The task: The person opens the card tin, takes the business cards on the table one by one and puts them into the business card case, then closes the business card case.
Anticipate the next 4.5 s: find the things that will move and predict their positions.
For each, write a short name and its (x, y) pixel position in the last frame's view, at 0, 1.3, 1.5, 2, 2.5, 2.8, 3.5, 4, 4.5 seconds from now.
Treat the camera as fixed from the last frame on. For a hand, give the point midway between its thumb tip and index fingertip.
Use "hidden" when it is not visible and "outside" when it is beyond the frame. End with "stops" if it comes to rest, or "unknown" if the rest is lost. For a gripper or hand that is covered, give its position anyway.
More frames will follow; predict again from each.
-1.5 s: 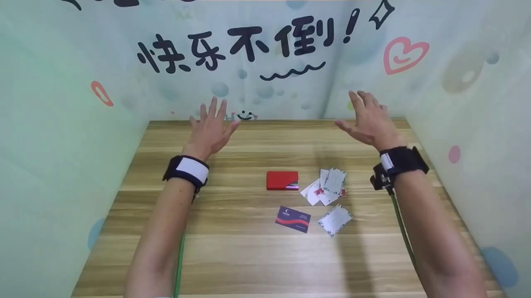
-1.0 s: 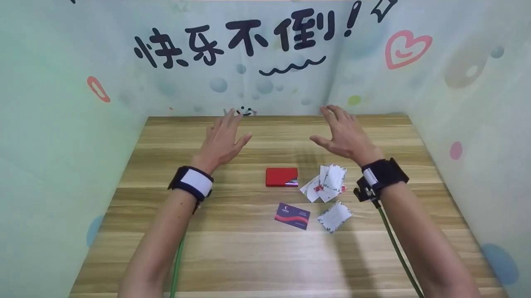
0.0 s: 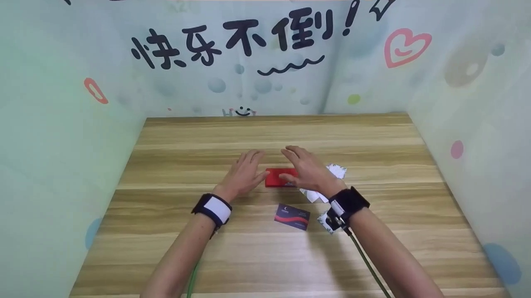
left hand: (265, 156) (269, 175) (269, 174) (268, 171) stops
right hand: (279, 157) (281, 174) (282, 174) (282, 177) (281, 176) (283, 175) (285, 168) (288, 161) (286, 159)

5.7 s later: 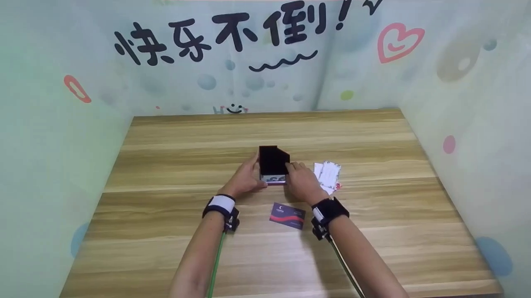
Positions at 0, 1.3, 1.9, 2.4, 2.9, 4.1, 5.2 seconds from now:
right hand: (286, 163) (286, 169) (296, 165) (306, 172) (301, 184) (293, 213) (291, 216)

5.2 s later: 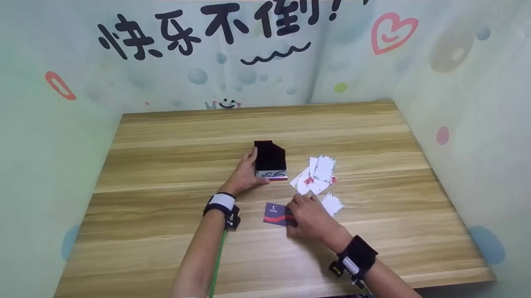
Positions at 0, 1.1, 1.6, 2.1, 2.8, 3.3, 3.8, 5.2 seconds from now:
dark business card with red stripe: (280, 214) (279, 209) (280, 194) (277, 177) (273, 169) (273, 164) stops
right hand: (287, 211) (285, 203) (287, 188) (283, 172) (280, 162) (279, 156) (279, 157) (277, 161)

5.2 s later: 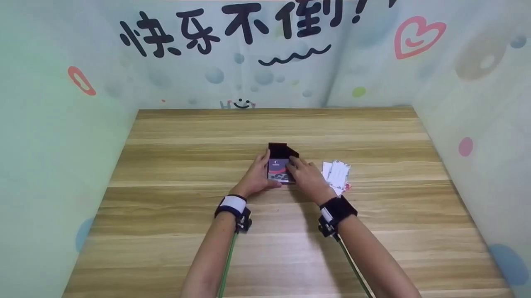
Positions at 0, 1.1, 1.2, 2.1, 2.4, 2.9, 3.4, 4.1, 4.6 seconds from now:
right hand: (290, 165) (287, 174) (286, 173) (315, 204) (323, 211) (331, 213) (339, 211) stops

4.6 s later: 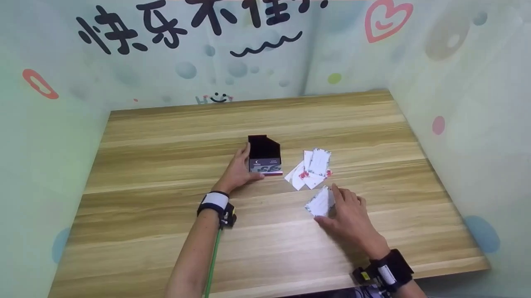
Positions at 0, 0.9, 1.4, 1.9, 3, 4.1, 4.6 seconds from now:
white floral business card: (322, 203) (325, 207) (324, 208) (311, 184) (286, 154) (264, 155) (264, 157)
right hand: (323, 196) (326, 200) (329, 202) (316, 182) (290, 150) (268, 148) (267, 148)

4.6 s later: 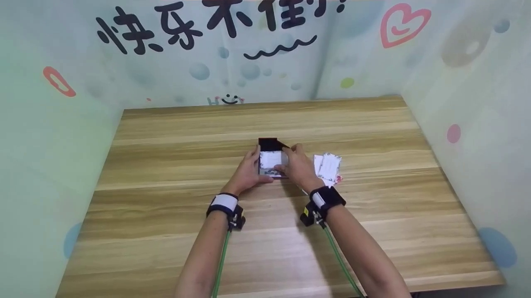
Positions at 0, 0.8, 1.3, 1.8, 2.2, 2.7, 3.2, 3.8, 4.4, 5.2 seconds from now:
right hand: (278, 151) (275, 158) (274, 163) (274, 166) (282, 158) (311, 160) (328, 162) (332, 166) stops

